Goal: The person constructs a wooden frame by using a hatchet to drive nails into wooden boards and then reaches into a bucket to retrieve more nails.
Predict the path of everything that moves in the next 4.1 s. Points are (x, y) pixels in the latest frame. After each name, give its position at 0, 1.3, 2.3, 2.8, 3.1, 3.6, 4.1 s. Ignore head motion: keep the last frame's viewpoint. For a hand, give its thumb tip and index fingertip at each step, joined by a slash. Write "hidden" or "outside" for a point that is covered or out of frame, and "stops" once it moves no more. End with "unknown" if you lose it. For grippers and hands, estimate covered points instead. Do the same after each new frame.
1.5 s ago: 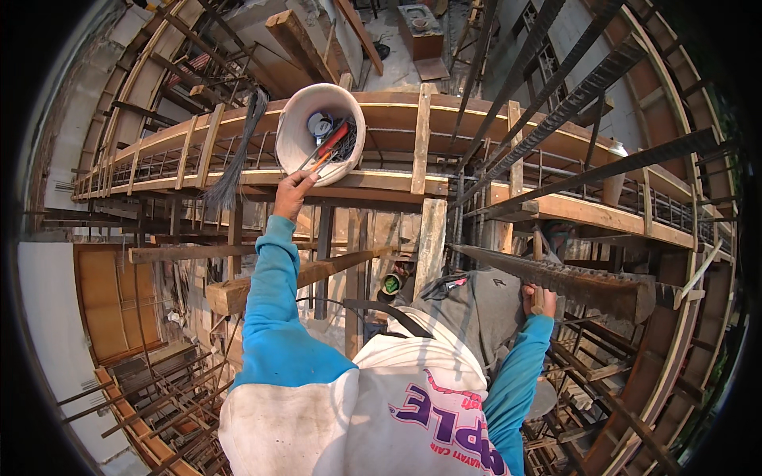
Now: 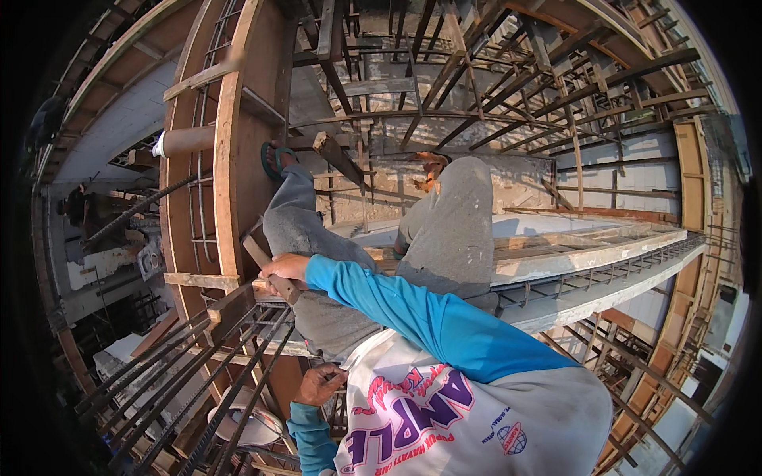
wooden-handled hatchet: (274, 273) (269, 282) (271, 287) (270, 290) (270, 289) (281, 277) (289, 264)
left hand: (345, 378)/(345, 378) (308, 363)/(307, 360) (309, 317)/(307, 315) (307, 314)/(306, 313) (307, 312)/(307, 313) (320, 307)/(319, 309) (330, 301)/(326, 302)
right hand: (262, 277)/(266, 285) (259, 274)/(259, 279) (252, 272)/(256, 279) (250, 275)/(250, 280) (249, 274)/(249, 278) (268, 268)/(272, 276) (276, 261)/(279, 265)

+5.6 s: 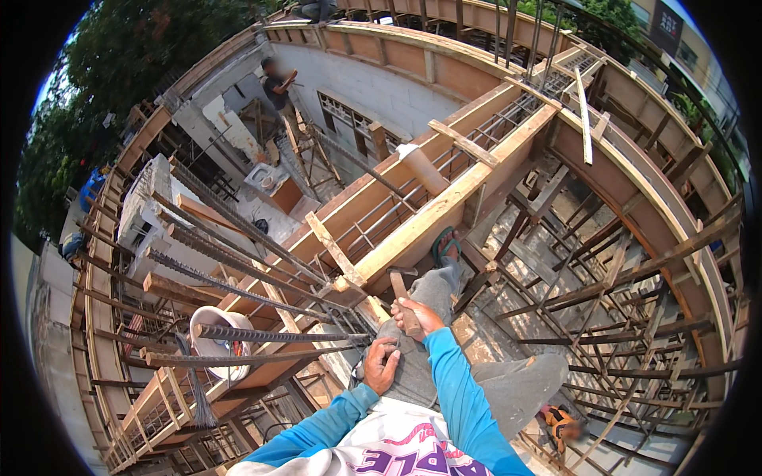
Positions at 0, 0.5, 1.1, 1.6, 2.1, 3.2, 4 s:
wooden-handled hatchet: (406, 308) (397, 306) (392, 301) (381, 303) (462, 298) (425, 342) (425, 342)
left hand: (398, 354)/(397, 353) (389, 349)/(390, 350) (388, 346)/(389, 334) (384, 341)/(385, 334) (417, 250)/(431, 246) (430, 286)/(430, 292) (432, 291)/(432, 295)
right hand: (404, 299)/(398, 303) (394, 299)/(390, 303) (387, 293)/(383, 297) (385, 287)/(380, 290) (441, 364)/(451, 340) (566, 463)/(563, 464) (521, 439)/(523, 439)

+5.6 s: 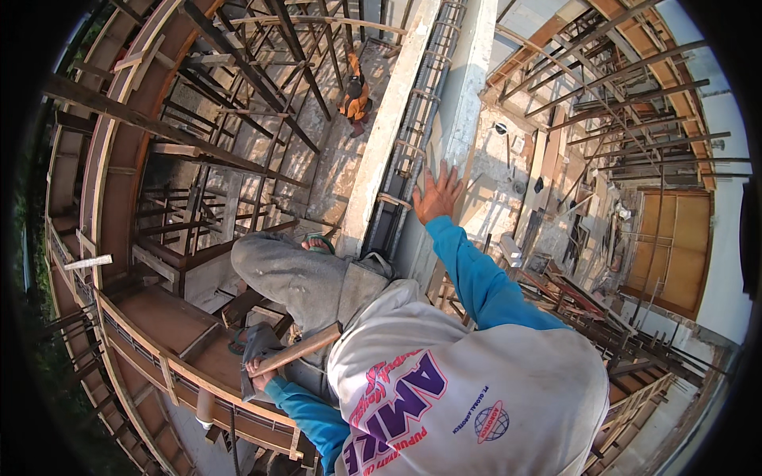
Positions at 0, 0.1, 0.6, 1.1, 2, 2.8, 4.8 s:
wooden-handled hatchet: (286, 356) (284, 357) (287, 359) (292, 357) (288, 356) (302, 345) (262, 264)
left hand: (246, 367)/(249, 371) (244, 368)/(248, 371) (262, 360)/(263, 362) (268, 363)/(267, 362) (267, 361)/(267, 362) (270, 350)/(272, 347) (255, 315)/(255, 307)
right hand: (420, 188)/(430, 170) (419, 188)/(428, 173) (419, 186)/(427, 179) (420, 186)/(427, 178) (419, 188)/(426, 178) (428, 177)/(437, 167) (254, 262)/(259, 261)

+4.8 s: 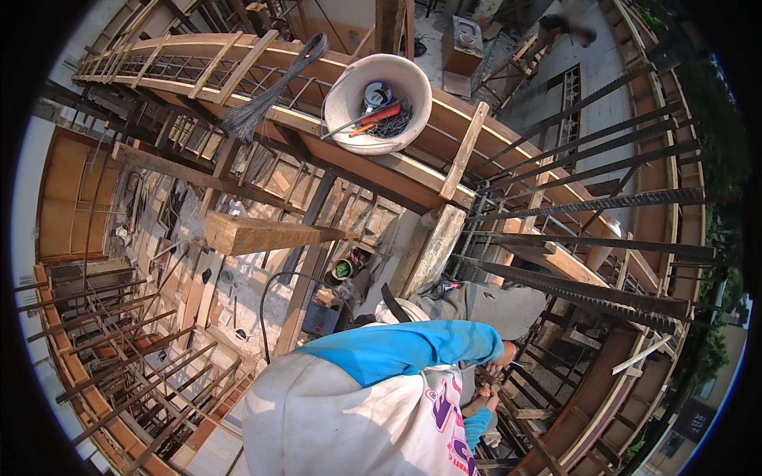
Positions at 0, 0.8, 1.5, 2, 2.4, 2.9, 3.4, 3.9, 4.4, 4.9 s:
wooden-handled hatchet: (489, 383) (486, 381) (485, 386) (476, 391) (466, 386) (461, 379) (462, 379) (461, 386) (466, 388) (464, 371)
steel nail: hidden hidden hidden hidden (491, 368) (499, 351) (516, 360) (516, 359) (540, 344) hidden
left hand: (512, 363)/(510, 362) (501, 355)/(492, 360) (498, 360)/(495, 359) (495, 368)/(492, 365) (487, 368)/(484, 363) (493, 352)/(490, 349) (514, 359)/(510, 361) (511, 361)/(511, 360) (533, 350)/(536, 348) (508, 273)/(503, 275)
right hand: (495, 386)/(491, 389) (498, 372)/(493, 376) (500, 376)/(492, 373) (492, 379)/(486, 379) (480, 374)/(477, 375) (475, 368)/(471, 370) (471, 372)/(465, 370) (472, 378)/(467, 376) (480, 383)/(476, 378) (477, 364)/(472, 360)

